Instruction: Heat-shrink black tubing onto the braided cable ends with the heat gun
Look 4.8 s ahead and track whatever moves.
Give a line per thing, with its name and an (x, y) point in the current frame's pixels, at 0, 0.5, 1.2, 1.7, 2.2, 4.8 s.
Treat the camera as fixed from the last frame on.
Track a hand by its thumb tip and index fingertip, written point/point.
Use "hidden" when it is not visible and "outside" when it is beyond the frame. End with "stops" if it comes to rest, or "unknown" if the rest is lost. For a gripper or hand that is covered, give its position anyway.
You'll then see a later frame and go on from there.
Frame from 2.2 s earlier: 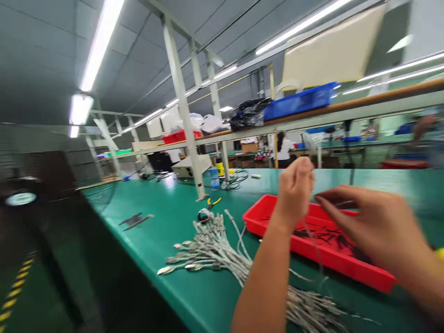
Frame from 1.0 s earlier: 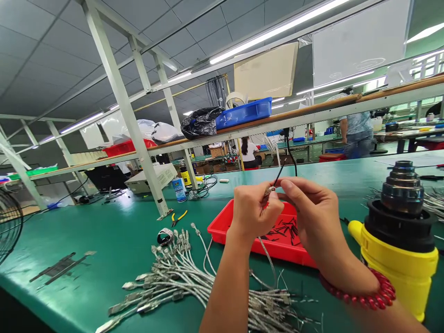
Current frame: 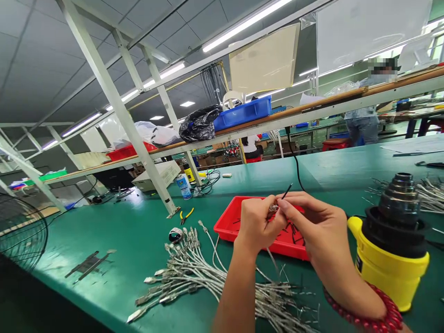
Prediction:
braided silver USB cable: (270, 253) (270, 252) (359, 165) (373, 166) (389, 166) (354, 216)
black heat-shrink tube: (286, 192) (285, 191) (377, 158) (398, 162) (419, 161) (409, 156)
left hand: (283, 209)/(273, 219) (282, 206)/(270, 218) (346, 164)/(336, 179) (359, 168)/(351, 174) (371, 167)/(361, 174) unknown
right hand: (279, 204)/(279, 203) (278, 203)/(278, 201) (332, 165)/(310, 159) (345, 161)/(326, 158) (362, 157)/(344, 155) (354, 178)/(333, 159)

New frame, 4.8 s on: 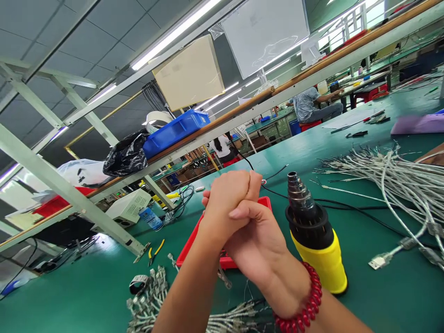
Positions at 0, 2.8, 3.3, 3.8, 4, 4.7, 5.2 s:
braided silver USB cable: (221, 270) (231, 270) (214, 253) (218, 235) (215, 237) (211, 228) (213, 226)
black heat-shrink tube: (275, 174) (289, 175) (287, 175) (279, 177) (280, 179) (286, 172) (290, 170)
right hand: (230, 213)/(216, 191) (251, 226)/(220, 179) (246, 189)/(243, 180) (241, 187)/(246, 200) (241, 186)/(241, 192) (242, 174)/(236, 177) (247, 171)/(243, 175)

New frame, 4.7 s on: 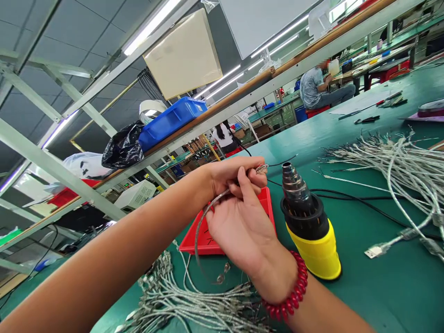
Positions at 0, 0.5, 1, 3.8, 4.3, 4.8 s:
braided silver USB cable: (201, 220) (203, 218) (191, 245) (201, 266) (189, 275) (157, 287)
black heat-shrink tube: (280, 163) (284, 161) (280, 158) (279, 164) (269, 177) (174, 209)
left hand: (269, 172)/(252, 173) (270, 171)/(254, 172) (259, 182)/(252, 184) (217, 167)/(236, 159) (201, 194)/(229, 175) (164, 225)/(178, 247)
right hand: (234, 166)/(227, 169) (238, 162)/(234, 167) (247, 171)/(214, 162) (243, 206)/(222, 169) (231, 222)/(205, 184) unknown

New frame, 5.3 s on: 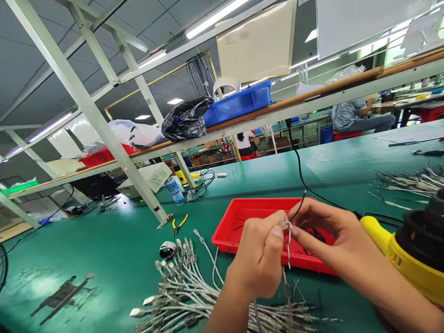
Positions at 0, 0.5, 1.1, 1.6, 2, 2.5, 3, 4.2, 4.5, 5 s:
braided silver USB cable: (256, 310) (277, 303) (279, 308) (273, 314) (269, 332) (263, 318) (265, 329) outside outside outside
black heat-shrink tube: (298, 208) (305, 201) (302, 195) (321, 221) (314, 233) (295, 211) (298, 215) (310, 230) (306, 217) (302, 217)
left hand: (283, 222)/(287, 252) (299, 229)/(299, 248) (306, 232)/(310, 224) (301, 252)/(308, 273) (313, 286)/(303, 304) (294, 244)/(287, 262) (297, 247)/(284, 267) (305, 262)/(291, 278) (300, 250)/(290, 272) (300, 255)/(301, 278)
right hand: (281, 233)/(289, 233) (302, 229)/(303, 223) (307, 211)/(305, 223) (302, 248)/(313, 248) (315, 271)/(314, 268) (286, 245)/(292, 237) (300, 213)/(301, 243) (306, 215)/(291, 229) (309, 226)/(278, 221) (301, 231)/(268, 231)

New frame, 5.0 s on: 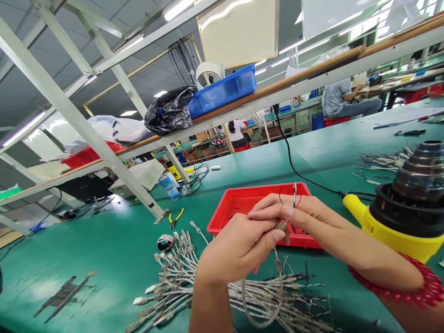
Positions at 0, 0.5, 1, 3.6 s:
left hand: (280, 232)/(282, 252) (280, 230)/(271, 254) (282, 231)/(275, 256) (249, 220)/(251, 225)
right hand: (277, 209)/(248, 212) (277, 208)/(251, 219) (277, 209)/(246, 215) outside

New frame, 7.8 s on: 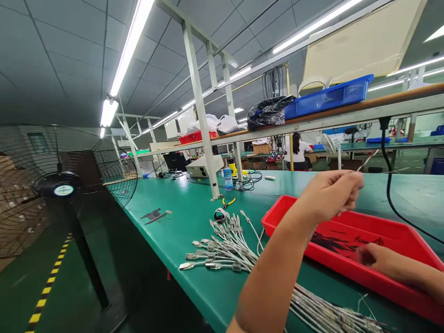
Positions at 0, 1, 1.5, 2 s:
braided silver USB cable: (357, 173) (380, 201) (382, 203) (389, 206)
left hand: (364, 172)/(352, 192) outside outside outside

